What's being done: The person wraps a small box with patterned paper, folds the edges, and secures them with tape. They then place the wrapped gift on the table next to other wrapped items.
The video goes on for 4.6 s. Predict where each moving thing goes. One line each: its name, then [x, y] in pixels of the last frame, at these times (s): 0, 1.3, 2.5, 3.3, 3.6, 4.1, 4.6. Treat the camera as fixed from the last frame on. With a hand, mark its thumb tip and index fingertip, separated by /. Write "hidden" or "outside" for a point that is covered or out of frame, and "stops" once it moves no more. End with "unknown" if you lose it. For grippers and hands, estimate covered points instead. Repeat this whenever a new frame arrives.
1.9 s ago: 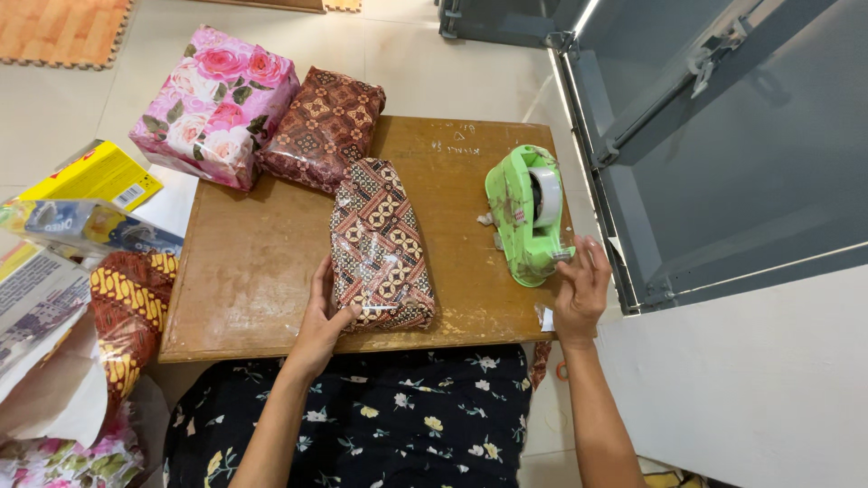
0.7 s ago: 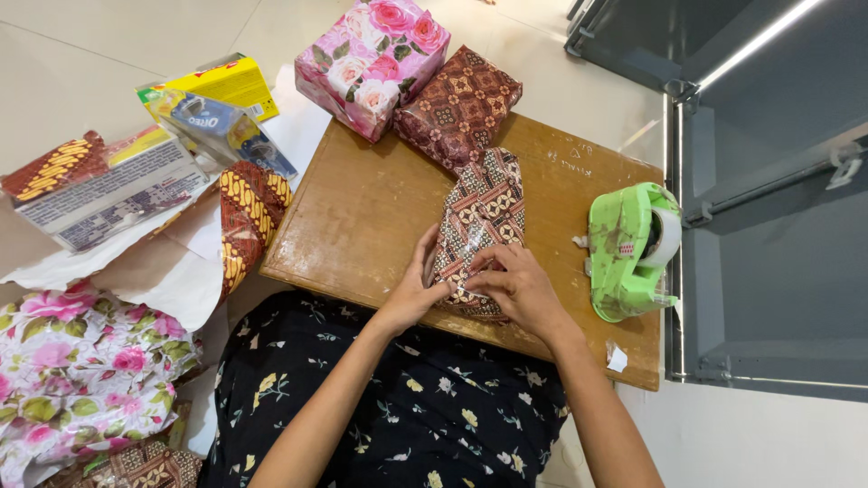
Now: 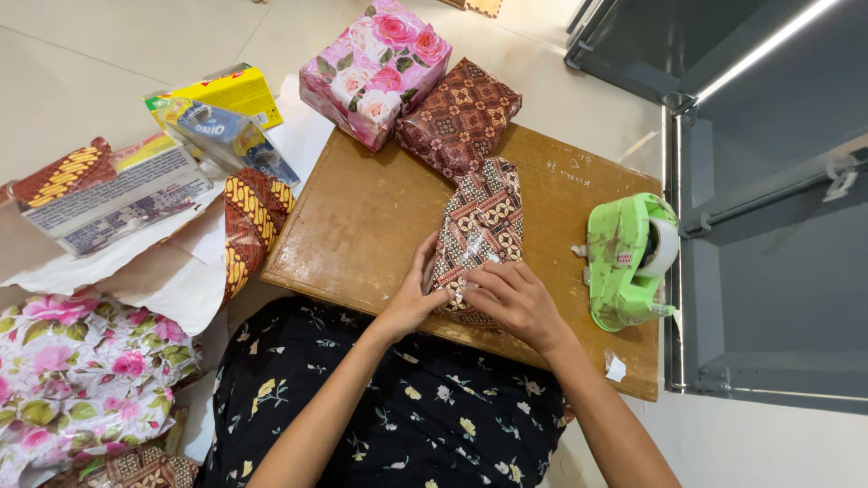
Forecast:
small parcel in brown and cream batik paper: [479, 239] [483, 250] [489, 263] [493, 248] [490, 248] [493, 239] [494, 240]
left hand: [453, 293]/[439, 231] [455, 298]/[433, 236] [458, 309]/[473, 302] [461, 294]/[459, 259] [461, 288]/[452, 264] [464, 290]/[471, 289] [470, 285]/[470, 280]
right hand: [475, 297]/[469, 290] [509, 296]/[516, 276] [488, 318]/[488, 308] [485, 285]/[492, 278] [493, 284]/[491, 274] [490, 280]/[500, 274] [486, 284]/[491, 281]

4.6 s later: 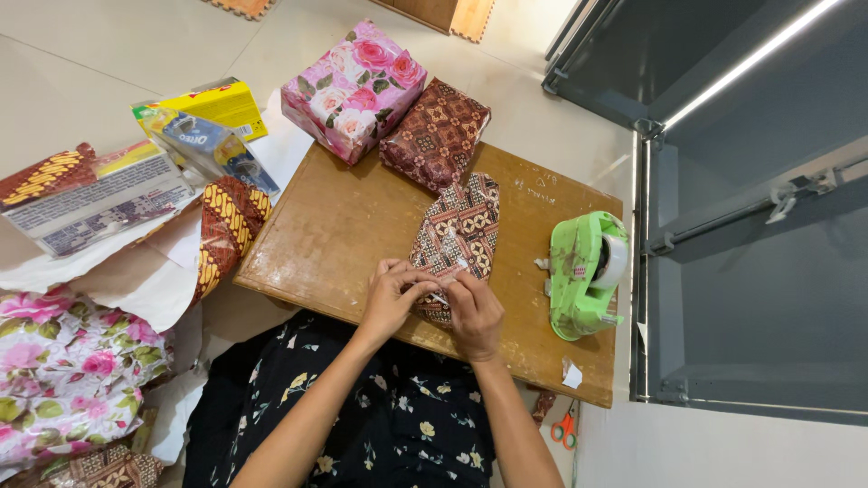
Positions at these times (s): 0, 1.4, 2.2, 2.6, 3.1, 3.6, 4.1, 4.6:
left hand: [434, 286]/[434, 282] [433, 283]/[433, 280] [431, 278]/[430, 279] [428, 272]/[428, 273] [436, 285]/[433, 267] [429, 298]/[424, 289] [433, 310]/[428, 287] [440, 302]/[436, 286]
right hand: [448, 285]/[452, 281] [445, 286]/[453, 282] [439, 286]/[449, 280] [463, 274]/[455, 262] [449, 269]/[448, 267] [462, 274]/[460, 275] [458, 279]/[458, 284] [462, 274]/[459, 274]

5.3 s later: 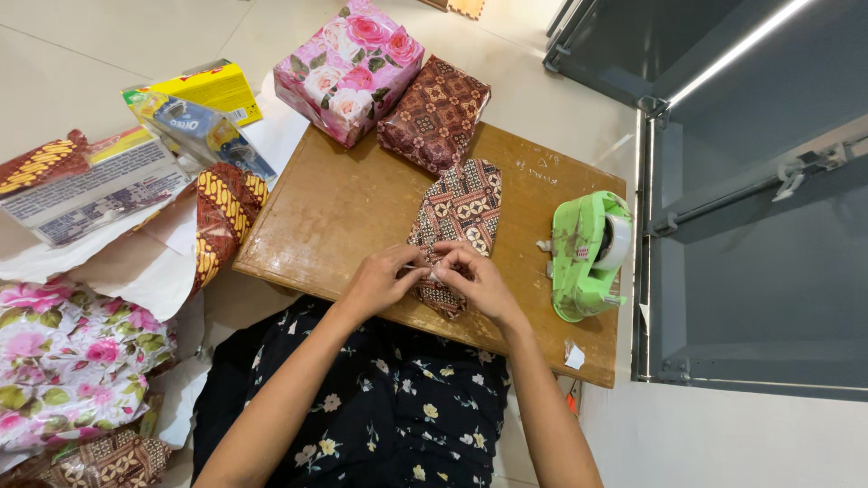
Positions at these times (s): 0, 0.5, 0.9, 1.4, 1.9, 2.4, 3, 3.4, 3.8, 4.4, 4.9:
small parcel in brown and cream batik paper: [454, 230] [457, 231] [455, 231] [458, 234] [451, 275] [487, 312] [475, 326] [480, 323] [483, 334] stops
left hand: [427, 272]/[420, 264] [419, 267]/[412, 258] [418, 262]/[408, 246] [414, 252]/[404, 220] [437, 303]/[409, 265] [471, 323]/[455, 272] [479, 328]/[461, 301] [492, 335]/[480, 287] [487, 322]/[490, 302] [493, 339]/[481, 261] [488, 332]/[468, 322]
right hand: [440, 272]/[441, 274] [436, 276]/[443, 269] [431, 269]/[447, 236] [470, 301]/[489, 279] [473, 339]/[496, 292] [516, 298]/[552, 265] [512, 301]/[504, 300] [510, 306]/[522, 303] [522, 321]/[526, 324] [537, 329]/[540, 322] [521, 317]/[531, 306]

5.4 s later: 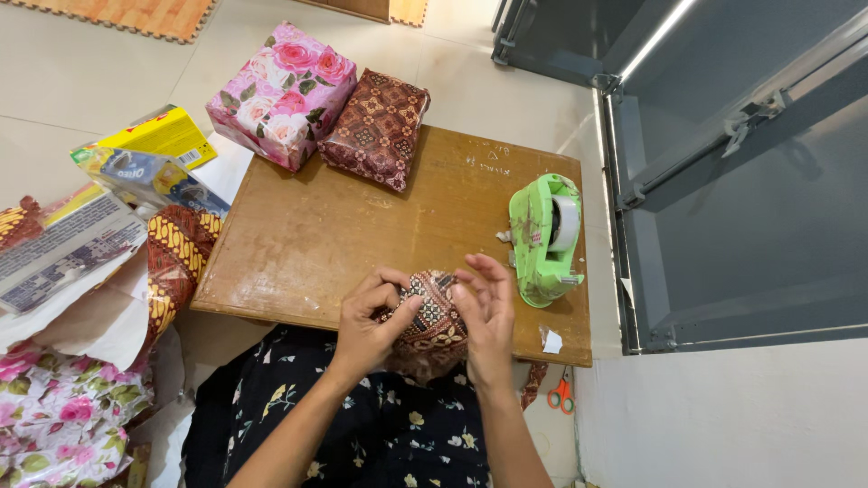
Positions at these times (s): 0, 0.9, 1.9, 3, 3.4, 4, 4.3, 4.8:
small parcel in brown and cream batik paper: [429, 323] [404, 272] [399, 268] [409, 267] [411, 272] [412, 267] [425, 292] [426, 278]
left hand: [420, 302]/[397, 319] [413, 334]/[417, 311] [409, 333]/[403, 319] [406, 311]/[364, 236] [414, 301]/[371, 233] [387, 314]/[410, 289] [395, 298]/[395, 263] [423, 304]/[451, 279]
right hand: [456, 290]/[470, 258] [429, 349]/[423, 350] [428, 319]/[435, 316] [441, 315]/[441, 306] [457, 330]/[447, 316] [438, 331]/[443, 321] [456, 340]/[457, 302] [460, 294]/[462, 292]

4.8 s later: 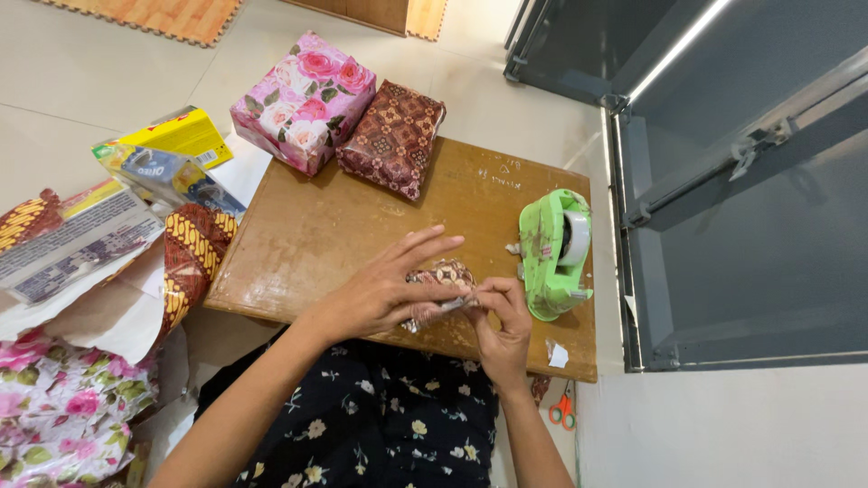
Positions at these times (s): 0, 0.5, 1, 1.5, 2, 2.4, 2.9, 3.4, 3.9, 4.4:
small parcel in brown and cream batik paper: [437, 290] [435, 277] [436, 271] [444, 264] [444, 258] [446, 278] [426, 266] [424, 265] [428, 260] [418, 261]
left hand: [433, 316]/[462, 293] [431, 302]/[454, 270] [409, 290]/[432, 273] [426, 271]/[419, 273] [444, 271]/[424, 247] [446, 311]/[455, 263] [410, 333]/[413, 309] [427, 314]/[415, 308] [428, 311]/[421, 309] [398, 345]/[411, 311]
right hand: [469, 307]/[471, 305] [461, 309]/[455, 287] [468, 285]/[457, 276] [474, 269]/[474, 272] [475, 255]/[474, 258] [471, 267]/[464, 261] [463, 320]/[460, 309] [441, 332]/[445, 328] [428, 322]/[441, 306] [443, 305]/[446, 314]

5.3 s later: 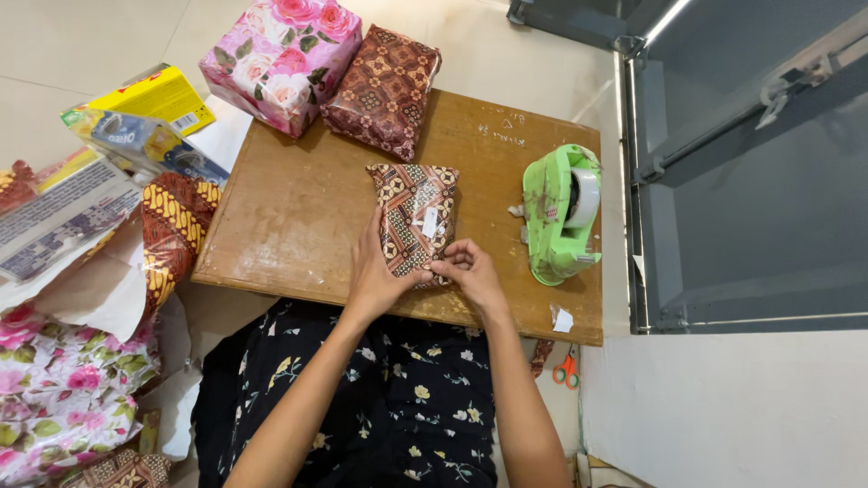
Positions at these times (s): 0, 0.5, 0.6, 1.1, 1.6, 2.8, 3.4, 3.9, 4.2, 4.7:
small parcel in brown and cream batik paper: [414, 221] [420, 221] [422, 221] [424, 217] [422, 215] [423, 223] [428, 220] [427, 219] [441, 272] [442, 295]
left hand: [433, 278]/[372, 207] [429, 280]/[372, 204] [428, 279]/[375, 204] [431, 281]/[377, 204] [430, 282]/[377, 203] [432, 280]/[377, 202] [432, 283]/[378, 207] [431, 283]/[377, 209] [418, 263]/[398, 224] [415, 328]/[390, 250]
right hand: [435, 263]/[445, 251] [586, 293]/[598, 285] [610, 278]/[621, 266] [588, 245]/[587, 250] [597, 256]/[593, 253] [578, 297]/[609, 290] [445, 273]/[449, 231] [443, 262]/[493, 207] [498, 257]/[504, 229] [535, 257]/[528, 234]

